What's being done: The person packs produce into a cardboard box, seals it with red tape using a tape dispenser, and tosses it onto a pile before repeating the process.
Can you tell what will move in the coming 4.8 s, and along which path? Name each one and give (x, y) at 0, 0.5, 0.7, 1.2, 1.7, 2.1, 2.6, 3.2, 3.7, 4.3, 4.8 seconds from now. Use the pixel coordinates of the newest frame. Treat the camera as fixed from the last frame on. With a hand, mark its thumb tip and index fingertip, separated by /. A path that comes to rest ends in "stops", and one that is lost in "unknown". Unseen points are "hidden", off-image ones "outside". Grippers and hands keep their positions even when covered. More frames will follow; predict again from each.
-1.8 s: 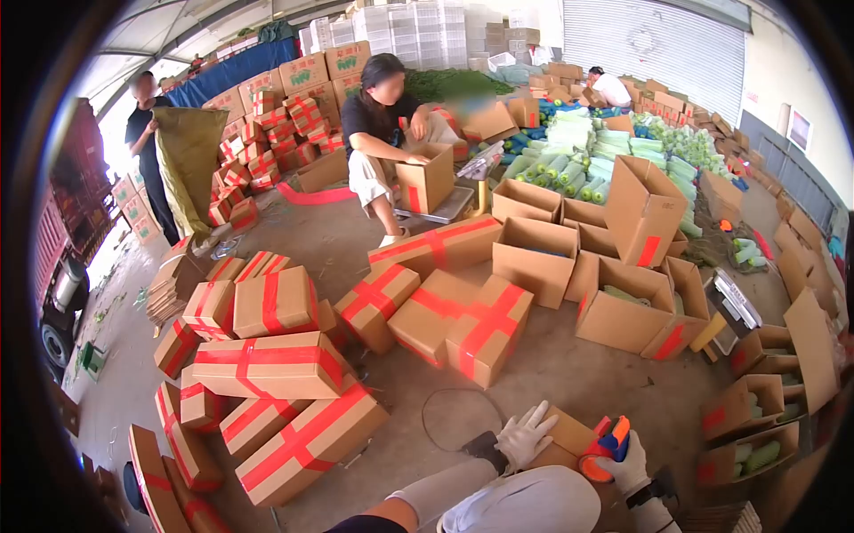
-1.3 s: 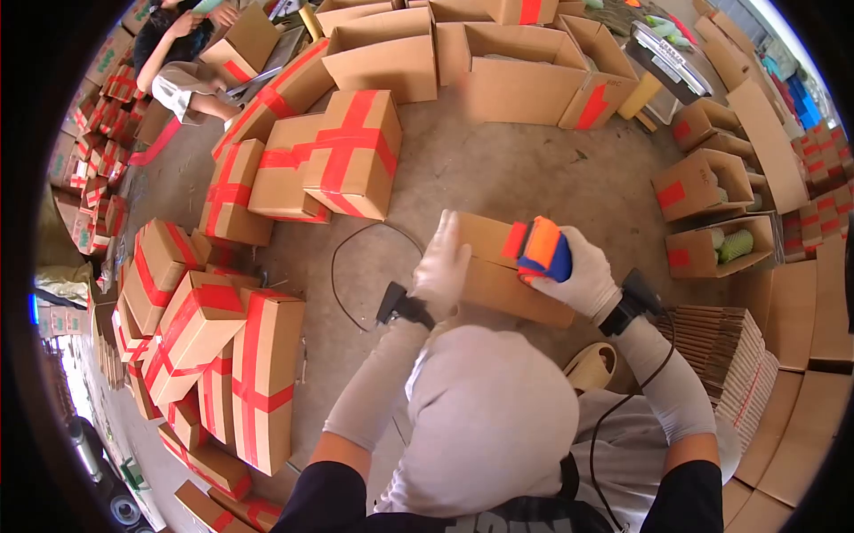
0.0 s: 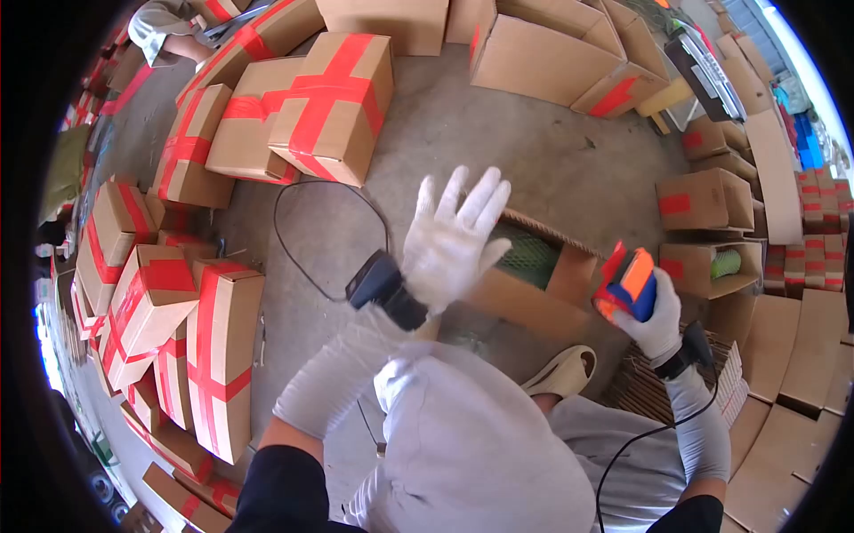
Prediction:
orange and blue tape dispenser with red tape: (627, 284) (559, 269) (555, 273) (543, 280) (511, 267) (511, 268) (574, 293) (604, 303) (585, 313) (634, 311) (629, 328)
small cardboard box of gourds: (527, 273) (503, 276) (484, 266) (484, 266) (484, 266) (484, 266) (519, 276) (496, 264) (523, 258) (571, 257) (571, 257)
left hand: (497, 235)/(501, 186) (482, 232)/(467, 197) (478, 246)/(512, 244) (385, 210)/(410, 213) (382, 206)/(395, 210) (428, 228)/(415, 213) (470, 232)/(464, 187) (455, 215)/(442, 204) (467, 246)/(476, 250) (657, 280)/(662, 286) (582, 164)/(586, 178)
right hand: (615, 308)/(644, 268) (554, 299)/(575, 249) (552, 304)/(574, 254) (549, 311)/(564, 262) (529, 294)/(539, 262) (530, 290)/(539, 265) (594, 318)/(597, 291) (567, 302)/(569, 299) (574, 320)/(595, 307) (613, 327)/(658, 294) (617, 350)/(647, 321)

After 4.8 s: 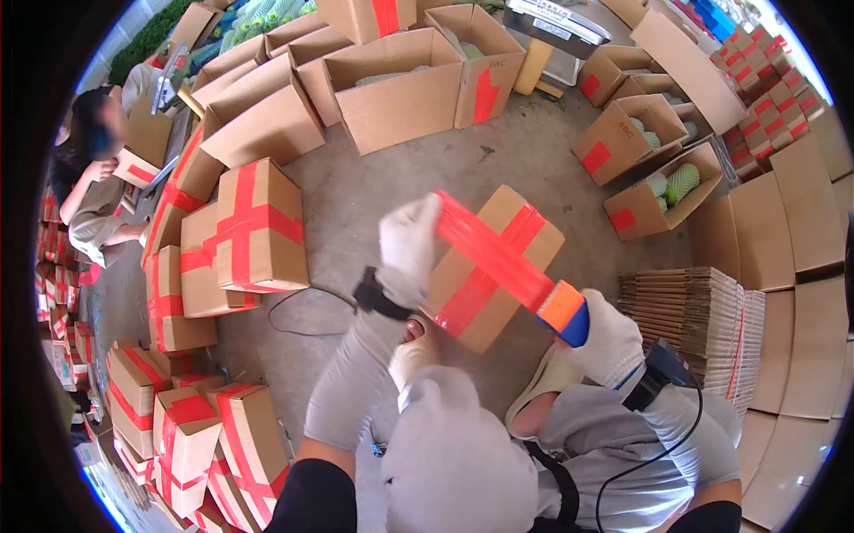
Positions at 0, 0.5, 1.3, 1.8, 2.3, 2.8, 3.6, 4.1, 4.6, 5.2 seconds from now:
orange and blue tape dispenser with red tape: (564, 313) (560, 310) (543, 311) (403, 200) (468, 267) (475, 301) (498, 139) (108, 387) (689, 416) (691, 403)
small cardboard box of gourds: (491, 269) (501, 281) (490, 262) (423, 230) (445, 222) (440, 216) (408, 240) hidden hidden hidden
left hand: (436, 196)/(450, 204) (468, 259)/(467, 252) (448, 265)/(451, 242) (382, 224)/(375, 197) (382, 211)/(381, 199) (360, 219)/(339, 199) (355, 279)/(373, 257) (203, 401)/(202, 377) unknown
right hand: (561, 340)/(582, 298) (549, 328)/(567, 296) (542, 327)/(555, 299) (415, 226)/(429, 199) (480, 278)/(485, 270) (469, 306)/(472, 291) (481, 159)/(504, 124) (136, 424)/(93, 346) (666, 453)/(705, 377) (693, 420)/(704, 397)

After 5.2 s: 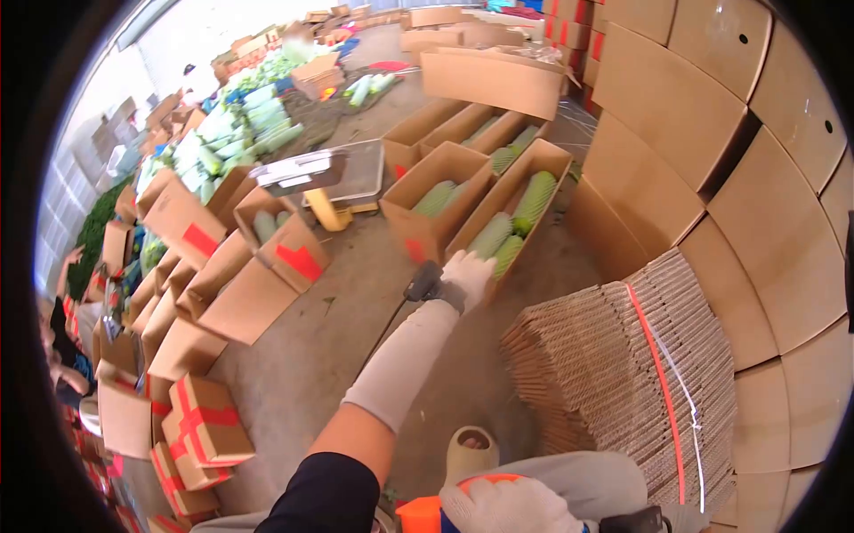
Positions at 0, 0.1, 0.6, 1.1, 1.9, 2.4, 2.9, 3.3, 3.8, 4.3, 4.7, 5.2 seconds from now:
orange and blue tape dispenser with red tape: (434, 514) (441, 495) (429, 508) (435, 337) (327, 312) (352, 374) (347, 406) (307, 415) (302, 414) (280, 425) (281, 423) (274, 432)
long cardboard box of gourds: (511, 217) (509, 219) (392, 345) (338, 412) (339, 411) (339, 407) (346, 413) (340, 414) (329, 419) (329, 419) (329, 419) (319, 423)
left hand: (483, 284)/(488, 269) (479, 283)/(480, 278) (292, 421)/(296, 420) (253, 461)/(250, 457) (270, 446)/(255, 434) (264, 434)/(230, 417) (271, 454)/(254, 433) (265, 450)/(252, 432) (277, 410)/(290, 401) (231, 446)/(240, 444) (230, 444)/(242, 441) (243, 443)/(250, 443)
right hand: (466, 527)/(460, 505) (475, 509)/(471, 485) (457, 519)/(449, 488) (433, 363)/(432, 308) (332, 336)/(325, 283) (357, 391)/(346, 356) (356, 412)/(336, 385) (314, 420)/(298, 397) (308, 423)/(293, 399) (292, 433)/(276, 412) (291, 430)/(276, 410) (282, 430)/(274, 417)

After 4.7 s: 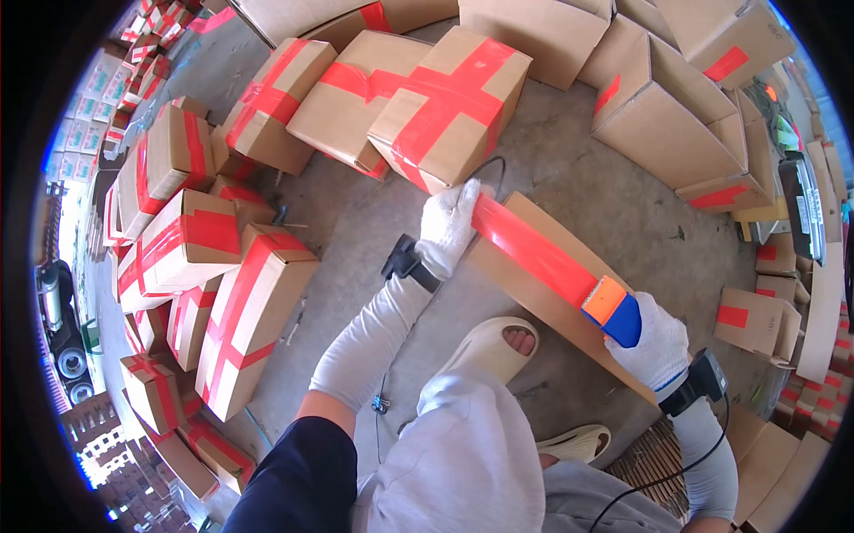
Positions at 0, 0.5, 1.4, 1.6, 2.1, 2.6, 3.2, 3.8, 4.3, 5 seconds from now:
orange and blue tape dispenser with red tape: (611, 310) (589, 300) (651, 353) (690, 406) (684, 402) (675, 384) (659, 436) (612, 409) (591, 392) (628, 363)
long cardboard box of gourds: (558, 285) (550, 280) (585, 309) (593, 319) (601, 326) (602, 320) (615, 333) (633, 341) (601, 328) (634, 299)
left hand: (474, 189)/(484, 199) (477, 200)/(477, 204) (563, 264)/(577, 221) (559, 260)/(576, 221) (558, 260)/(576, 221) (567, 266)/(584, 223) (530, 277)/(530, 263) (645, 377)/(635, 390) (629, 290)/(620, 277) (642, 260)/(618, 250)
right hand: (614, 336)/(633, 302) (609, 322)/(620, 302) (662, 378)/(667, 353) (693, 421)/(700, 405) (687, 409)/(692, 395) (676, 389)/(678, 381) (641, 439)/(676, 434) (590, 406)/(629, 407) (573, 395)/(600, 398) (614, 370)/(633, 374)

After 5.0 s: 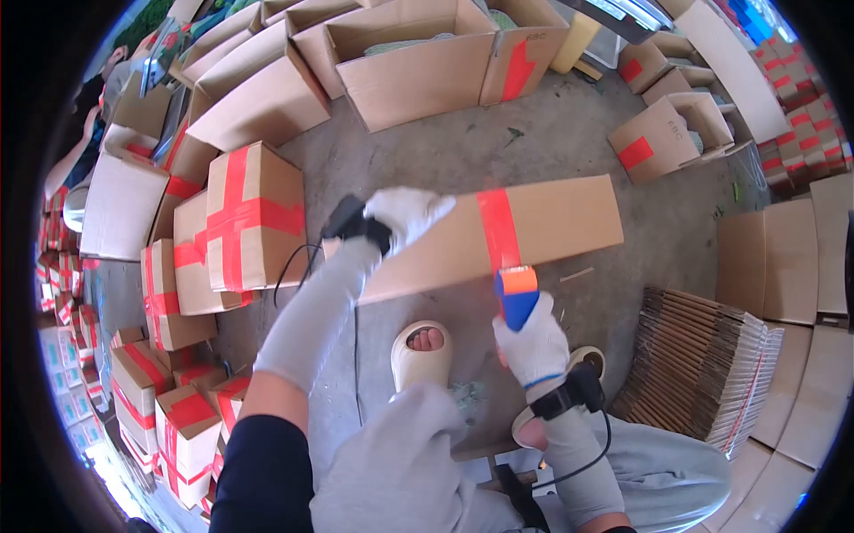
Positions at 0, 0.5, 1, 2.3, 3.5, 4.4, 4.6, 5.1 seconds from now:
orange and blue tape dispenser with red tape: (516, 296) (507, 205) (511, 316) (521, 259) (337, 87) outside outside (779, 288)
long cardboard box of gourds: (480, 237) (476, 219) (469, 196) (466, 170) (180, 415) hidden hidden hidden
left hand: (450, 204)/(435, 210) (450, 227)/(441, 172) (452, 239)/(439, 169) (438, 164)/(424, 131) (191, 507)/(171, 473) (485, 431)/(485, 412) (500, 403)/(500, 385) (532, 370)/(529, 357)
right hand: (504, 314)/(535, 300) (492, 211)/(531, 198) (499, 329)/(526, 313) (516, 261)/(532, 239) (328, 149)/(332, 119) outside outside (753, 406)/(780, 254)

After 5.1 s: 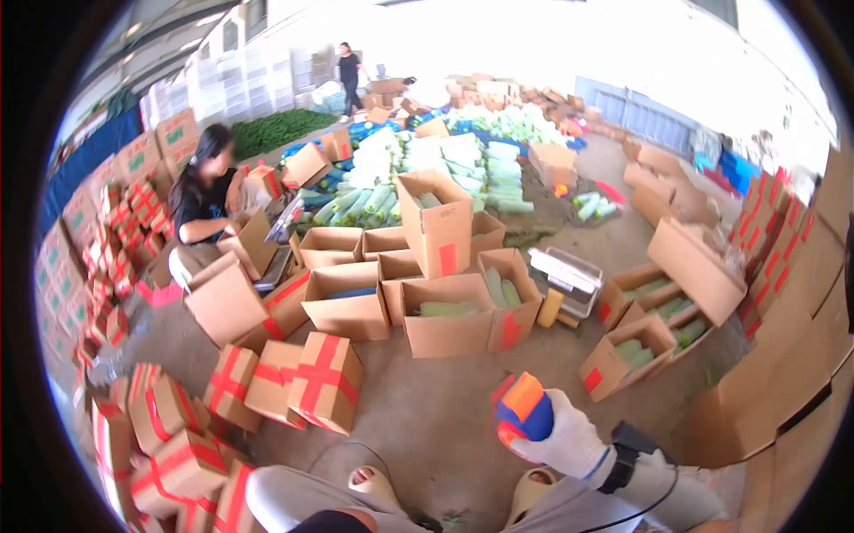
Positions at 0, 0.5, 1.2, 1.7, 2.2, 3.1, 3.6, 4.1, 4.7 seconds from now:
orange and blue tape dispenser with red tape: (522, 410) (560, 438) (642, 398) (624, 430) (541, 414) (492, 404) (474, 438) (486, 439) (467, 435)
small cardboard box of gourds: (626, 357) (626, 357) (627, 354) (493, 437) (473, 441) (475, 444) (449, 448) (449, 448) (481, 446)
left hand: (485, 512)/(486, 505) (477, 418)/(477, 408) (612, 371)/(611, 369) (437, 458)/(449, 451) (442, 461)/(442, 454) (454, 450)/(416, 418) (444, 430)/(458, 428) (391, 431)/(402, 429) (458, 434)/(452, 407)
right hand: (512, 443)/(538, 404) (550, 486)/(559, 433) (638, 409)/(642, 396) (621, 441)/(628, 407) (538, 429)/(542, 399) (492, 420)/(487, 390) (477, 451)/(475, 425) (494, 452)/(492, 426) (482, 446)/(481, 427)

